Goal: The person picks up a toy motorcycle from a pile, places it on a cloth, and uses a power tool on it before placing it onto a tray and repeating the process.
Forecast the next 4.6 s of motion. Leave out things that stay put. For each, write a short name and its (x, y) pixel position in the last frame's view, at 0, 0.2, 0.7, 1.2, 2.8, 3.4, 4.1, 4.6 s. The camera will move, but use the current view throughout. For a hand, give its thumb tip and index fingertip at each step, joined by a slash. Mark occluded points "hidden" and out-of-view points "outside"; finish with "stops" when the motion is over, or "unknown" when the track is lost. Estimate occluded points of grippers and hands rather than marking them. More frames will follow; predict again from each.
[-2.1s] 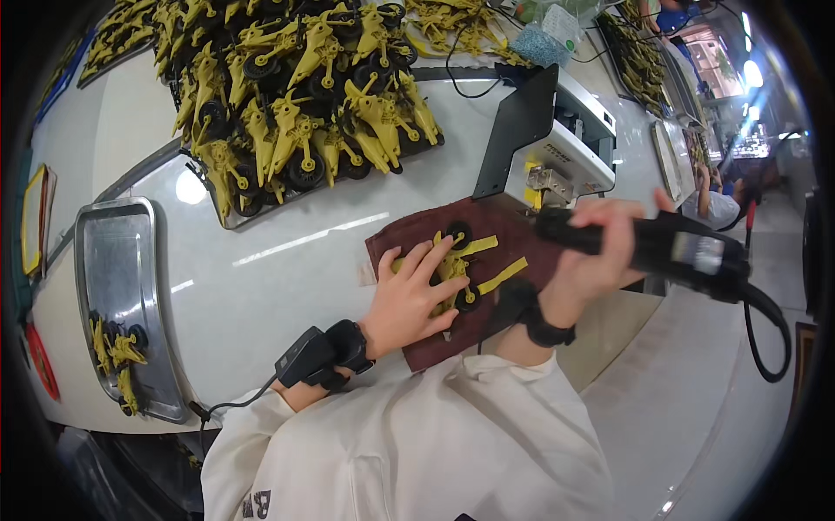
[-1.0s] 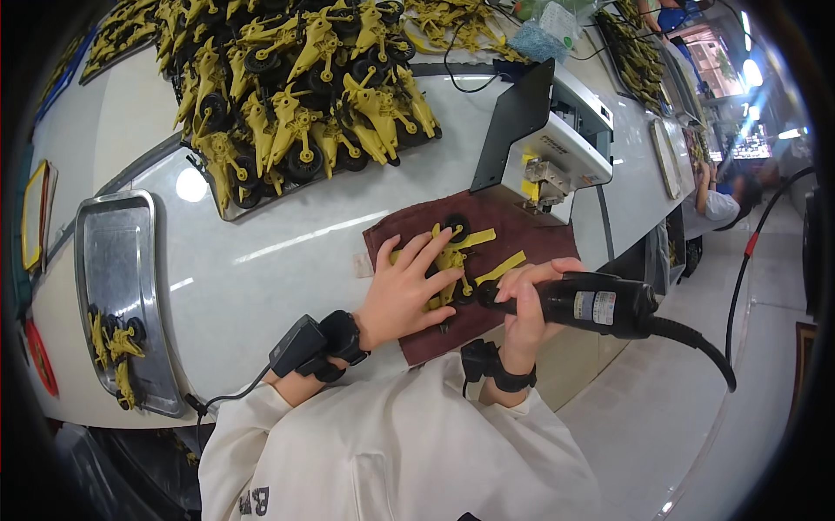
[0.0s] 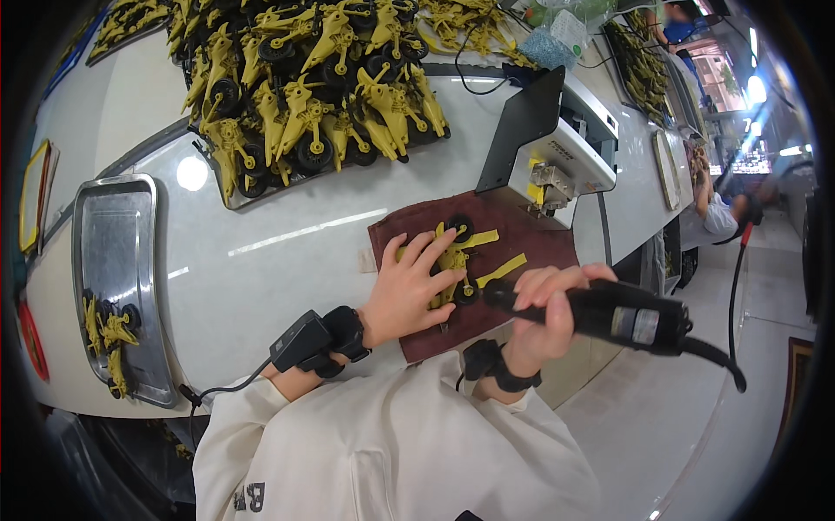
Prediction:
black electric screwdriver: (594, 311) (571, 334) (547, 343) (638, 334) (668, 228) (633, 285) (646, 317) (625, 285)
yellow toy motorcycle: (451, 260) (449, 261) (453, 264) (387, 285) (115, 311) stops
yellow toy motorcycle: (301, 112) (301, 112) (301, 112) hidden (426, 256) (439, 277) (462, 271) (457, 280)
left hand: (448, 307)/(462, 274) (447, 306)/(462, 274) (451, 306)/(466, 272) (372, 335)/(386, 263) (446, 326)/(458, 281) (458, 297)/(472, 266) (471, 310)/(475, 260) (455, 320)/(470, 258)
right hand: (559, 298)/(592, 256) (519, 315)/(560, 279) (471, 317)/(515, 295) (644, 315)/(666, 289) (646, 189)/(671, 181) (618, 261)/(648, 231) (640, 300)/(667, 270) (605, 263)/(636, 227)

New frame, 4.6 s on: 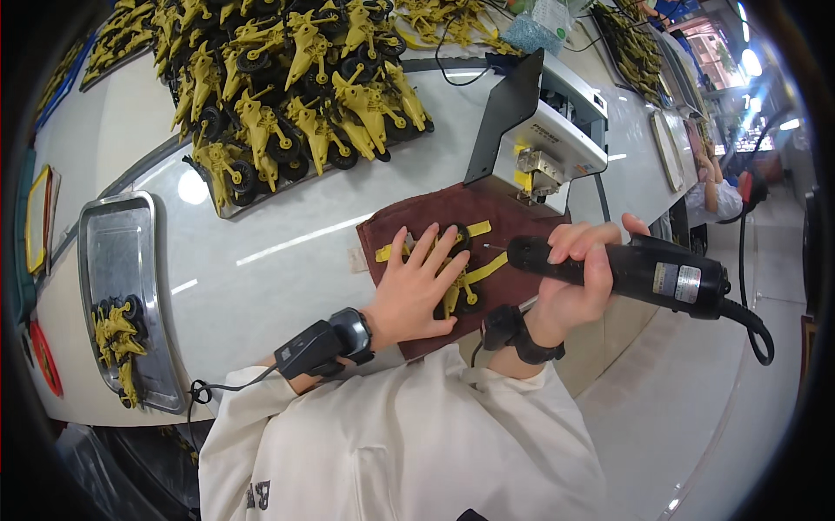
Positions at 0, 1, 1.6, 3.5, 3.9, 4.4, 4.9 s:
black electric screwdriver: (620, 270) (585, 288) (564, 259) (578, 319) (569, 319) (654, 260) (577, 331)
right hand: (596, 247)/(629, 207) (550, 267)/(593, 231) (506, 241)/(542, 214) (545, 296)/(583, 273) (523, 292)/(567, 279) (638, 221)/(676, 208) (535, 317)/(589, 279)

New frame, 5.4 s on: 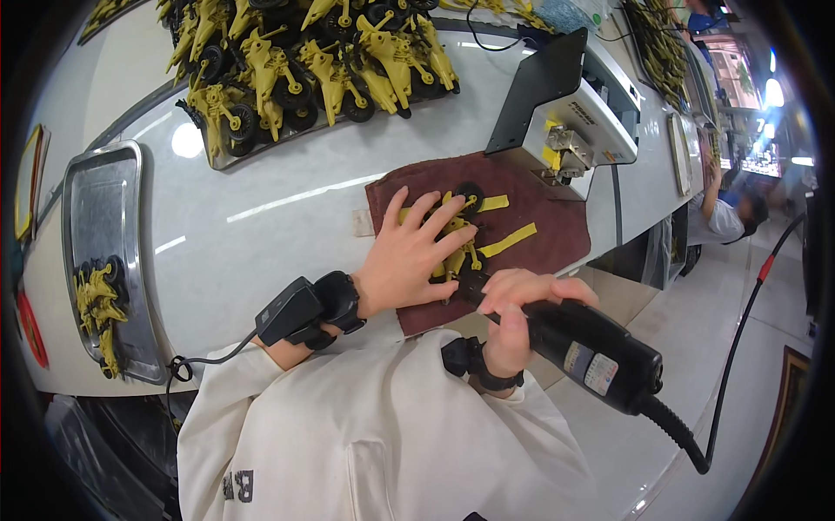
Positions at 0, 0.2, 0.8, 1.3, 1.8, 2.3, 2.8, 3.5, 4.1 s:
black electric screwdriver: (568, 339) (571, 345) (565, 334) (678, 282) (627, 286) (581, 246) (684, 256) (685, 210) (621, 238)
right hand: (503, 311)/(567, 282) (511, 317)/(577, 290) (493, 299)/(553, 279) (673, 241)/(701, 222) (594, 255)/(646, 219) (505, 218)/(558, 185) (665, 212)/(706, 201) (667, 165)/(696, 160) (592, 207)/(628, 175)

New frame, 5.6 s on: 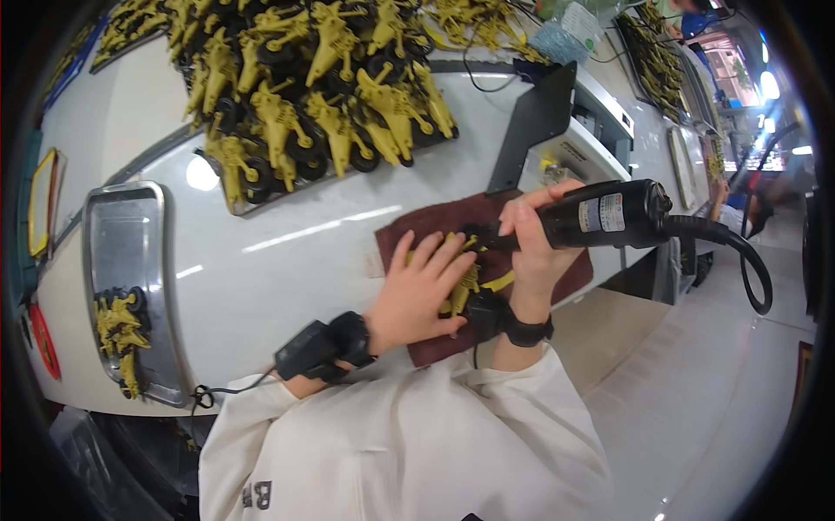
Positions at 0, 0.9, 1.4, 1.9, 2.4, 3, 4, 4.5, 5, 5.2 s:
black electric screwdriver: (581, 219) (591, 278) (583, 241) stops
yellow toy motorcycle: (123, 314) (123, 314) (123, 314) (123, 314) (123, 314) (123, 314) (99, 280) (95, 270) stops
yellow toy motorcycle: (461, 276) (127, 295) (125, 291) (125, 291) (125, 291) (125, 291) (104, 260) (117, 227) (96, 237) (96, 236)
yellow toy motorcycle: (103, 320) (103, 320) (103, 320) (103, 320) (103, 320) (108, 323) (105, 336) (102, 338) (102, 338) (108, 330)
yellow toy motorcycle: (129, 371) (129, 371) (129, 371) (129, 371) (136, 356) (131, 361) (127, 358) (126, 357) (119, 353) (111, 366)
yellow toy motorcycle: (128, 337) (128, 337) (128, 337) (128, 337) (128, 337) (128, 337) (102, 309) stops
left hand: (461, 321)/(475, 256) (144, 304)/(102, 297) outside (332, 513)/(332, 503) (146, 368)/(124, 357) (123, 359)/(98, 330) (113, 340)/(97, 327) (141, 345)/(104, 346) (136, 339)/(95, 333) (135, 318)/(97, 315)
right hand: (520, 207)/(557, 186) (605, 285)/(613, 282) outside (465, 468)/(498, 462) (378, 394)/(382, 391) (191, 391)/(145, 357) (111, 295)/(81, 261) (124, 241)/(97, 232) (108, 274)/(87, 254) (187, 364)/(148, 334)

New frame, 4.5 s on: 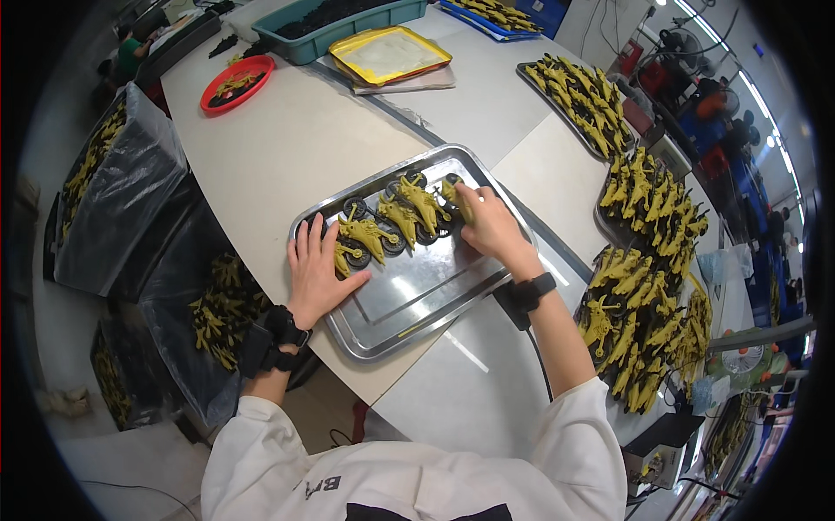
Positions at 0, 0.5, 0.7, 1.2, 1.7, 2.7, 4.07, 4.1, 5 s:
black electric screwdriver: (626, 501) (626, 501) (626, 501) (626, 501) (626, 503) outside outside outside (677, 516)
yellow toy motorcycle: (457, 199) (454, 184) stops
yellow toy motorcycle: (649, 383) (649, 383) (649, 383) (649, 383) (643, 410) (625, 468) (590, 475) (590, 475) (596, 469)
yellow toy motorcycle: (367, 234) (367, 234) (375, 235) (382, 234) stops
yellow toy motorcycle: (338, 257) (344, 250) (316, 237) (330, 239) stops
left hand: (363, 275)/(334, 221) (373, 271)/(351, 207) (392, 261)/(368, 203) (401, 225)/(383, 181) (630, 417)/(671, 381) (601, 478)/(637, 458) (562, 491)/(598, 468) (561, 491)/(597, 468) (559, 497)/(593, 475)
right hand: (467, 226)/(460, 186) (466, 240)/(474, 204) (497, 397)/(510, 356) (615, 520)/(623, 519) (613, 513)/(617, 509) outside outside/(643, 519) outside/(644, 520) outside/(686, 512)

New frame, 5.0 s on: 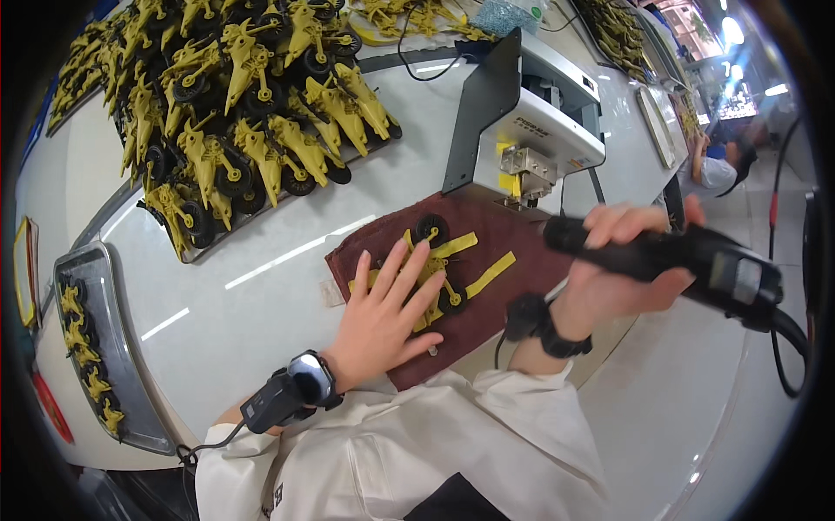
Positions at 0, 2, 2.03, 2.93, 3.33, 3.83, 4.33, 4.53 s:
black electric screwdriver: (668, 260) (635, 201) (630, 216) (567, 314) (504, 276) (636, 304) (580, 305) (560, 247)
right hand: (688, 287)/(677, 190) (661, 208)/(646, 155) (658, 226)/(637, 165) (601, 344)/(601, 219) (510, 304)/(517, 198) (651, 346)/(667, 230) (594, 339)/(603, 213) (569, 260)/(566, 172)

